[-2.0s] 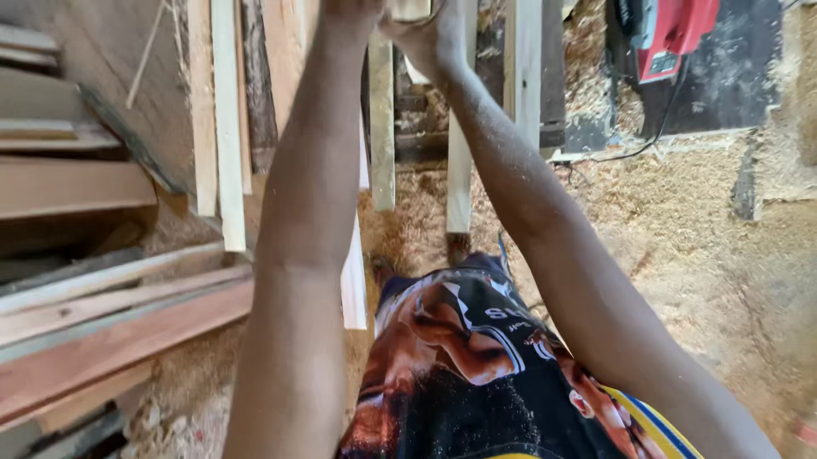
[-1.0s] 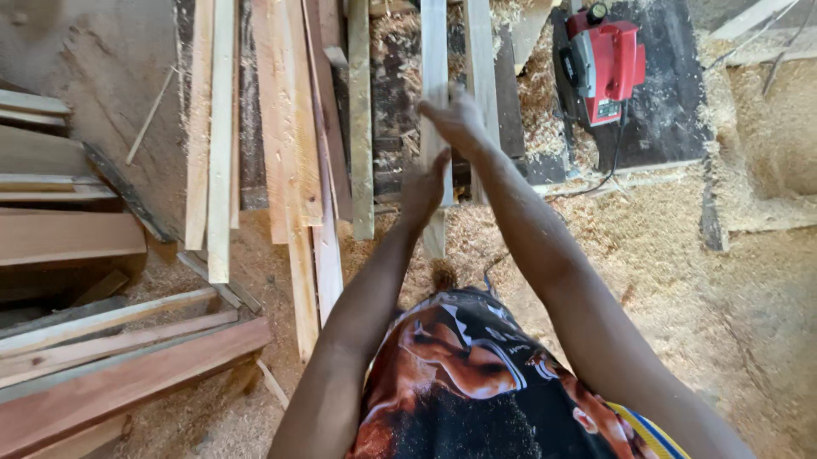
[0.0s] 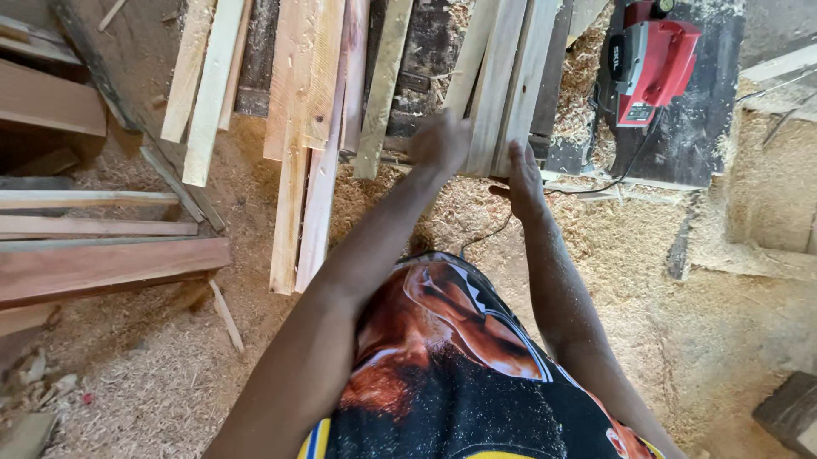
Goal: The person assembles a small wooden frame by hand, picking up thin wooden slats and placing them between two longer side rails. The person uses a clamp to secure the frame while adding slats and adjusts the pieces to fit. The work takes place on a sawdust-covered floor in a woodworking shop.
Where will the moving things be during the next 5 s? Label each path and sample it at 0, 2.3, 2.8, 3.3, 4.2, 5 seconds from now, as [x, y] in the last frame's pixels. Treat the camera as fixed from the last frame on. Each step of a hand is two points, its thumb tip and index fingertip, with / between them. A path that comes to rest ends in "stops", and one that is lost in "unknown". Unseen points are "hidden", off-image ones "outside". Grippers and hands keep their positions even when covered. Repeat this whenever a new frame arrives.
stack of pale wooden slats: [529, 79] [497, 55] stops
long pale wooden slat: [470, 61] [490, 72] [447, 82] [292, 91] [288, 57] [478, 107]
greenish pale wooden slat: [383, 87] [124, 113] [285, 111] [356, 111] [211, 105] [220, 48]
whitish wooden slat: [213, 92] [213, 92] [213, 92] [213, 92] [213, 92] [219, 73]
left hand: [468, 125]/[453, 132] outside unknown
right hand: [519, 144]/[513, 140] [464, 135]/[480, 123] [418, 120]/[453, 86] [297, 126]/[308, 105] [375, 173]/[389, 137] [449, 215]/[471, 208]

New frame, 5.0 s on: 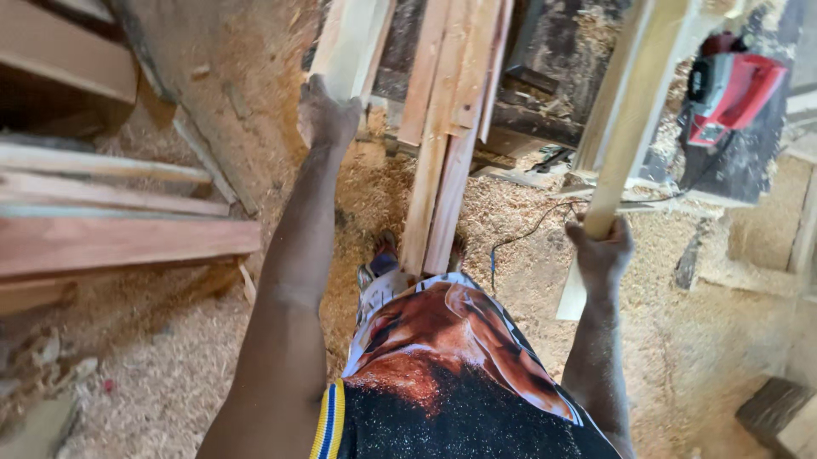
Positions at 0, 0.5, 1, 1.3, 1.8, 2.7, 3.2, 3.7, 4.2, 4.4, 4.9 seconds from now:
long pale wooden slat: [629, 128] [620, 154] [596, 159] [585, 155] [585, 147] [587, 155] [582, 172] stops
greenish pale wooden slat: [354, 45] [361, 65] [357, 83] [361, 89] [367, 82] [328, 29] [330, 40] [361, 45] [383, 50] [402, 66] [363, 27]
pinkish-brown wooden slat: [371, 62] [371, 62] [371, 62] [371, 62] [371, 62] [371, 62] [371, 62] [371, 56] [382, 43] [387, 38] [397, 26]
left hand: [350, 103]/[319, 77] [357, 126]/[342, 110] [366, 121]/[360, 119] [376, 128]/[367, 126] [378, 131]/[365, 127] [326, 78]/[302, 49] [332, 80]/[304, 38] [370, 88]/[332, 56] [387, 102]/[363, 76] [415, 117]/[372, 100] [386, 69]/[359, 66]
right hand: [569, 224]/[590, 218] [553, 263]/[567, 258] [547, 252]/[561, 247] [543, 245]/[556, 239] [540, 251]/[554, 247] [538, 265]/[552, 261] [537, 273]/[551, 270] [536, 270]/[551, 266] stops

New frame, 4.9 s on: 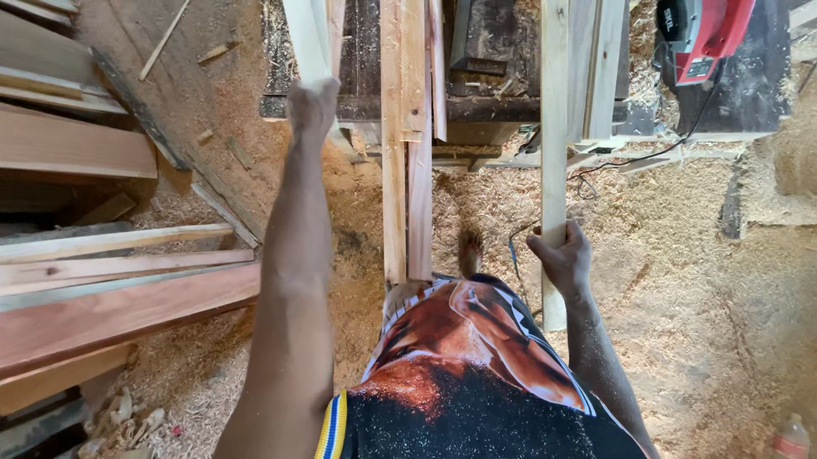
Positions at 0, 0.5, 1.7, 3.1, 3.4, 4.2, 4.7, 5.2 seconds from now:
long pale wooden slat: [554, 134] [540, 130] [483, 114] [543, 51] [542, 44] [551, 31] [603, 44] [690, 54]
greenish pale wooden slat: [308, 45] [336, 51] stops
left hand: [338, 78]/[315, 83] [369, 113]/[306, 88] [490, 203]/[466, 191] [566, 125]/[519, 113] [575, 113]/[525, 102] [569, 115]/[525, 102] [582, 139]/[569, 113] [577, 101]/[541, 99]
right hand: [530, 239]/[548, 234] [528, 224]/[551, 218] [608, 153]/[595, 155] [648, 134]/[616, 147] [660, 151]/[634, 161] [661, 161]/[644, 168] [699, 107]/[759, 68] [673, 15]/[706, 9]

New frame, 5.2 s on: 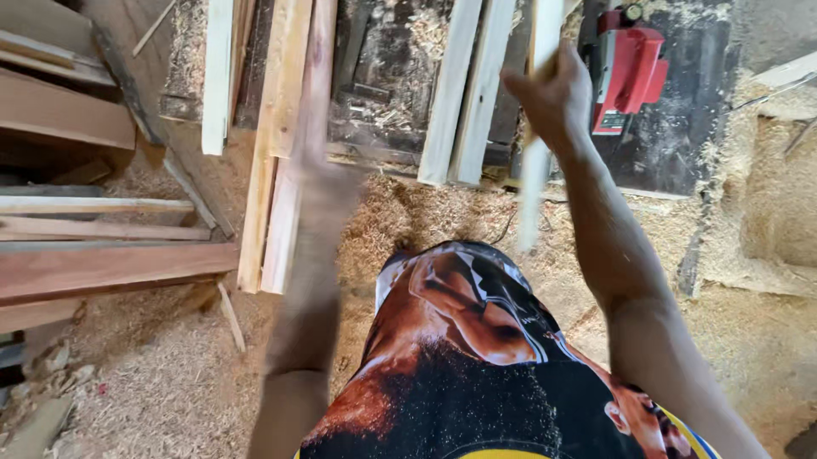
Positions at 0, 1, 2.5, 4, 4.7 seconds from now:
bundle of pale wooden slats: [449, 89] [432, 81] [412, 110] [399, 107] outside
long pale wooden slat: [540, 115] [466, 81] [444, 112] hidden hidden
left hand: [375, 149]/[351, 141] [428, 171]/[399, 144] [426, 189]/[372, 147] [400, 232]/[360, 200] [382, 50]/outside
right hand: [506, 76]/[539, 74] [458, 114]/[472, 101] [457, 163]/[458, 163] [391, 34]/[403, 56] outside

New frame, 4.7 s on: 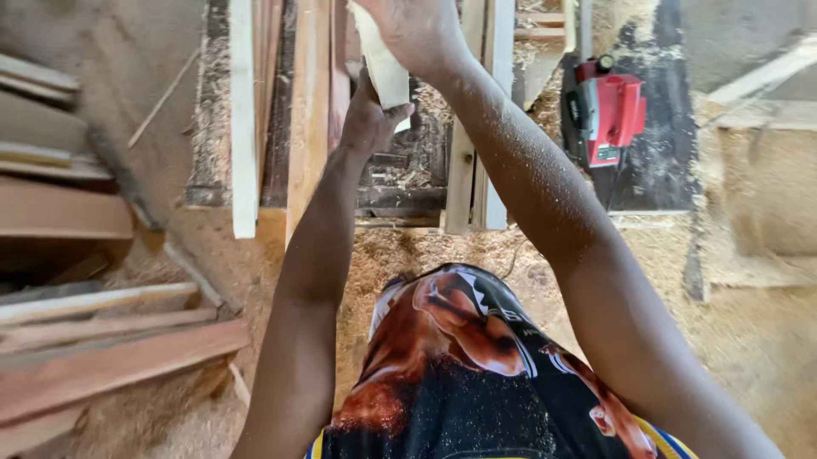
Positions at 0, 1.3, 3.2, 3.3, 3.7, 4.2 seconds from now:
bundle of pale wooden slats: [383, 57] outside [383, 6] [391, 11] [435, 58] [447, 83]
left hand: [415, 106]/[390, 62] [356, 11]/outside unknown
right hand: [351, 25]/outside outside [350, 9]/outside outside outside [428, 42]/[436, 70]

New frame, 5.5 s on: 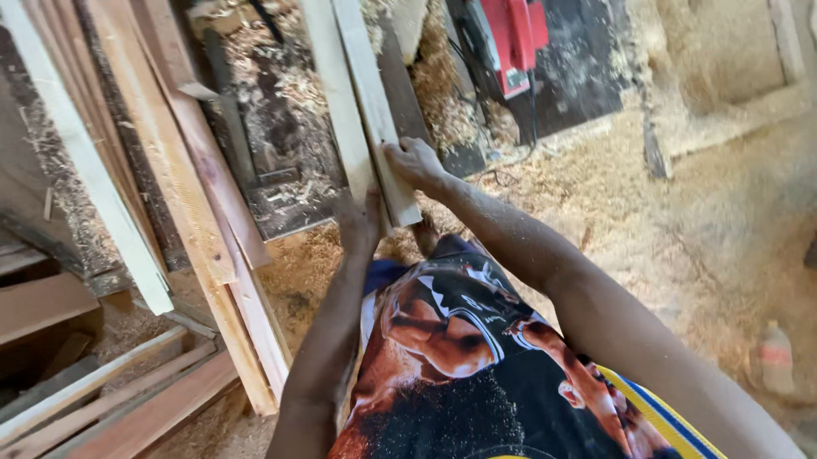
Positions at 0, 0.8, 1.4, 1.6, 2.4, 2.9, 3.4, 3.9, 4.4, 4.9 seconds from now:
bundle of pale wooden slats: [338, 96] [385, 259] [657, 159] [638, 136] [611, 37] [518, 57] stops
stack of pale wooden slats: [374, 108] [410, 236] [705, 171] [678, 137] [657, 23] [547, 54] stops
left hand: [374, 190]/[360, 187] [421, 280]/[415, 266] [581, 221]/[574, 214] [588, 199]/[565, 193] [586, 155]/[547, 158] [330, 157]/[323, 157] [341, 174]/[327, 163] [254, 251]/[223, 240] [283, 251]/[261, 238] [297, 247]/[278, 235]
right hand: [386, 145]/[394, 159] [420, 257]/[426, 256] [588, 200]/[570, 205] [582, 187]/[573, 197] [588, 123]/[566, 140] [623, 148]/[626, 150] [402, 214]/[405, 197] [373, 195]/[378, 183] [388, 208]/[391, 204] [395, 226]/[396, 219]

